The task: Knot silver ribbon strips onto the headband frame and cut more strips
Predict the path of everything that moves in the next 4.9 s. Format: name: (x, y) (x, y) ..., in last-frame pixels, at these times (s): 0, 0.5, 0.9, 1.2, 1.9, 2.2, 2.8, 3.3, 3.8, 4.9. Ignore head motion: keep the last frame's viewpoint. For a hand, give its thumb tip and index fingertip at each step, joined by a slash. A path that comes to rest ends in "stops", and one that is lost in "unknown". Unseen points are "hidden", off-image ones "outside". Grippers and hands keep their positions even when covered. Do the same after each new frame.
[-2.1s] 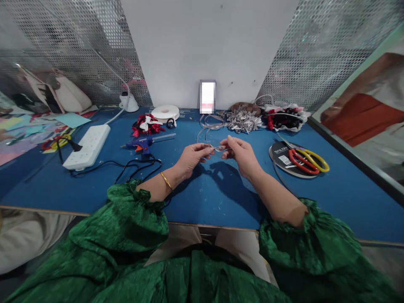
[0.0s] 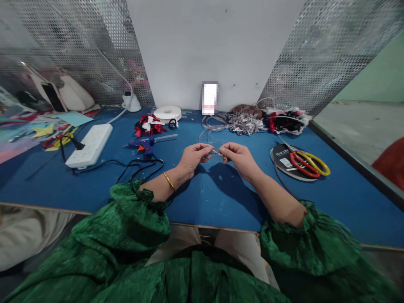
silver ribbon strip: hidden hidden hidden hidden hidden hidden hidden (213, 122) (223, 122) (221, 152)
left hand: (214, 148)/(213, 149) (214, 151)/(213, 149) (212, 151)/(212, 147) (212, 151)/(212, 147) (212, 152)/(212, 154) (213, 154)/(212, 155) (215, 157)/(215, 159) (214, 155)/(215, 158) (212, 154)/(214, 156) (218, 152)/(218, 155)
right hand: (220, 148)/(221, 154) (219, 153)/(220, 150) (221, 151)/(221, 149) (222, 146)/(222, 151) (230, 138)/(227, 147) (211, 169)/(210, 165) (213, 164)/(213, 165) (219, 126)/(219, 127) (229, 113)/(226, 116) (228, 145)/(222, 136)

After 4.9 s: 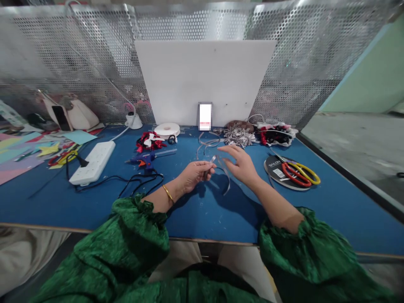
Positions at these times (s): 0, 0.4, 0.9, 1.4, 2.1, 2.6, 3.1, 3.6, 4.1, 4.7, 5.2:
silver ribbon strip: (218, 165) (216, 164) (212, 165) (209, 165) (207, 172) (211, 165) (215, 168) (216, 165) (217, 167) (212, 163) (207, 164)
left hand: (215, 166)/(215, 168) (217, 169)/(220, 171) (213, 163)/(215, 154) (207, 156)/(206, 145) (214, 164)/(212, 151) (217, 173)/(222, 161) (220, 174)/(224, 164) (217, 173)/(222, 164) (218, 173)/(224, 164) (212, 161)/(214, 150) (208, 156)/(208, 148)
right hand: (224, 159)/(218, 151) (223, 157)/(218, 157) (221, 159)/(220, 158) (215, 169)/(208, 167) (210, 172)/(206, 175) (216, 163)/(217, 166) (216, 163)/(223, 167) (225, 159)/(222, 147) (223, 158)/(218, 158) (214, 165)/(213, 167) (212, 167)/(208, 168)

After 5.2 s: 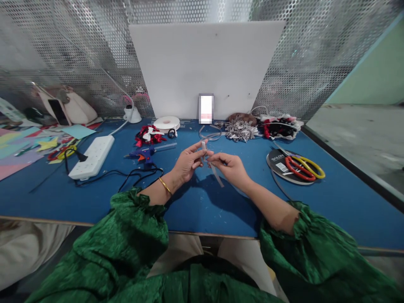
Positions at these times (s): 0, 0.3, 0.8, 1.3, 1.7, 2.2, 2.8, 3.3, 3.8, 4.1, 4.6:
silver ribbon strip: (208, 157) (208, 158) (210, 157) (215, 156) (215, 156) (214, 162) (212, 163) (214, 164) (212, 159) stops
left hand: (209, 150)/(208, 141) (211, 153)/(209, 143) (214, 158)/(212, 148) (215, 163)/(217, 151) (217, 165)/(221, 155) (214, 167)/(220, 156) (212, 170)/(223, 162) (220, 171)/(224, 161) (218, 165)/(219, 154) (219, 166)/(220, 156) (215, 169)/(223, 162)
right hand: (212, 161)/(208, 162) (211, 164)/(207, 165) (212, 161)/(212, 163) (215, 159)/(218, 163) (217, 155)/(214, 161) (217, 158)/(220, 167) (216, 164)/(218, 168) (218, 157)/(220, 157) (216, 155)/(219, 159) (213, 161)/(217, 167) (214, 162)/(221, 168)

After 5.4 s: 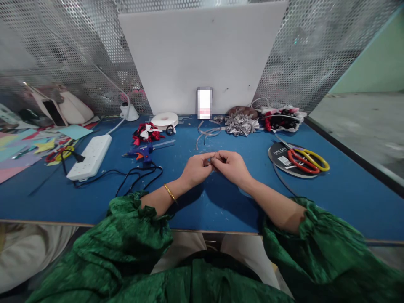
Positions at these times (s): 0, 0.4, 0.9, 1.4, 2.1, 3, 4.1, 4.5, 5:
left hand: (212, 167)/(222, 158) (218, 166)/(221, 153) (217, 161)/(220, 150) (216, 158)/(218, 146) (217, 159)/(220, 147) (219, 160)/(222, 147) (220, 165)/(225, 151) (219, 160)/(220, 147) (217, 160)/(219, 150)
right hand: (215, 160)/(218, 166) (218, 155)/(216, 146) (216, 155)/(213, 154) (214, 159)/(214, 154) (212, 156)/(213, 161) (212, 155)/(210, 156) (216, 162)/(213, 156) (216, 154)/(221, 158) (218, 151)/(223, 157)

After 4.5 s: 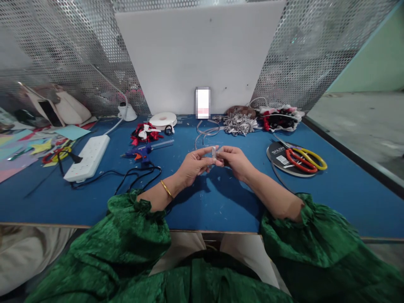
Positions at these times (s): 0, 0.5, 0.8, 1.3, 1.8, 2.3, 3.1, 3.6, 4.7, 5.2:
left hand: (217, 159)/(218, 147) (216, 160)/(218, 149) (221, 161)/(222, 157) (212, 160)/(217, 150) (216, 163)/(221, 152) (214, 159)/(215, 148) (217, 161)/(221, 150) (213, 161)/(219, 149) (215, 157)/(215, 145) (216, 159)/(215, 150)
right hand: (214, 154)/(219, 158) (217, 151)/(222, 157) (210, 156)/(213, 163) (212, 156)/(209, 160) (213, 157)/(219, 153) (218, 152)/(216, 153) (214, 156)/(214, 151) (215, 156)/(219, 147) (214, 156)/(216, 161) (218, 150)/(219, 159)

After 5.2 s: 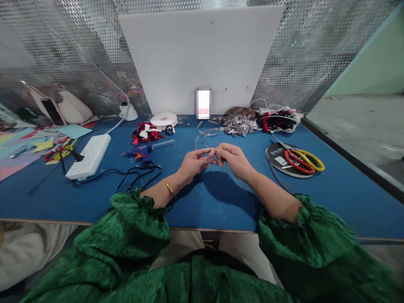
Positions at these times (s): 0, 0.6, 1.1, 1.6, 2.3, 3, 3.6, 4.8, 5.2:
silver ribbon strip: (213, 155) (209, 160) (214, 161) (206, 164) (209, 158) (217, 159) (211, 159) (214, 161) (216, 159)
left hand: (215, 159)/(215, 150) (211, 163)/(216, 163) (211, 151)/(218, 158) (205, 146)/(217, 159) (203, 148)/(211, 153) (219, 169)/(213, 174) (212, 157)/(210, 163) (217, 157)/(214, 161) (219, 160)/(216, 163)
right hand: (217, 151)/(218, 159) (209, 161)/(210, 166) (216, 152)/(220, 159) (208, 161)/(214, 165) (212, 149)/(218, 156) (211, 148)/(217, 157) (211, 152)/(216, 161) (214, 146)/(218, 157) (216, 145)/(218, 155)

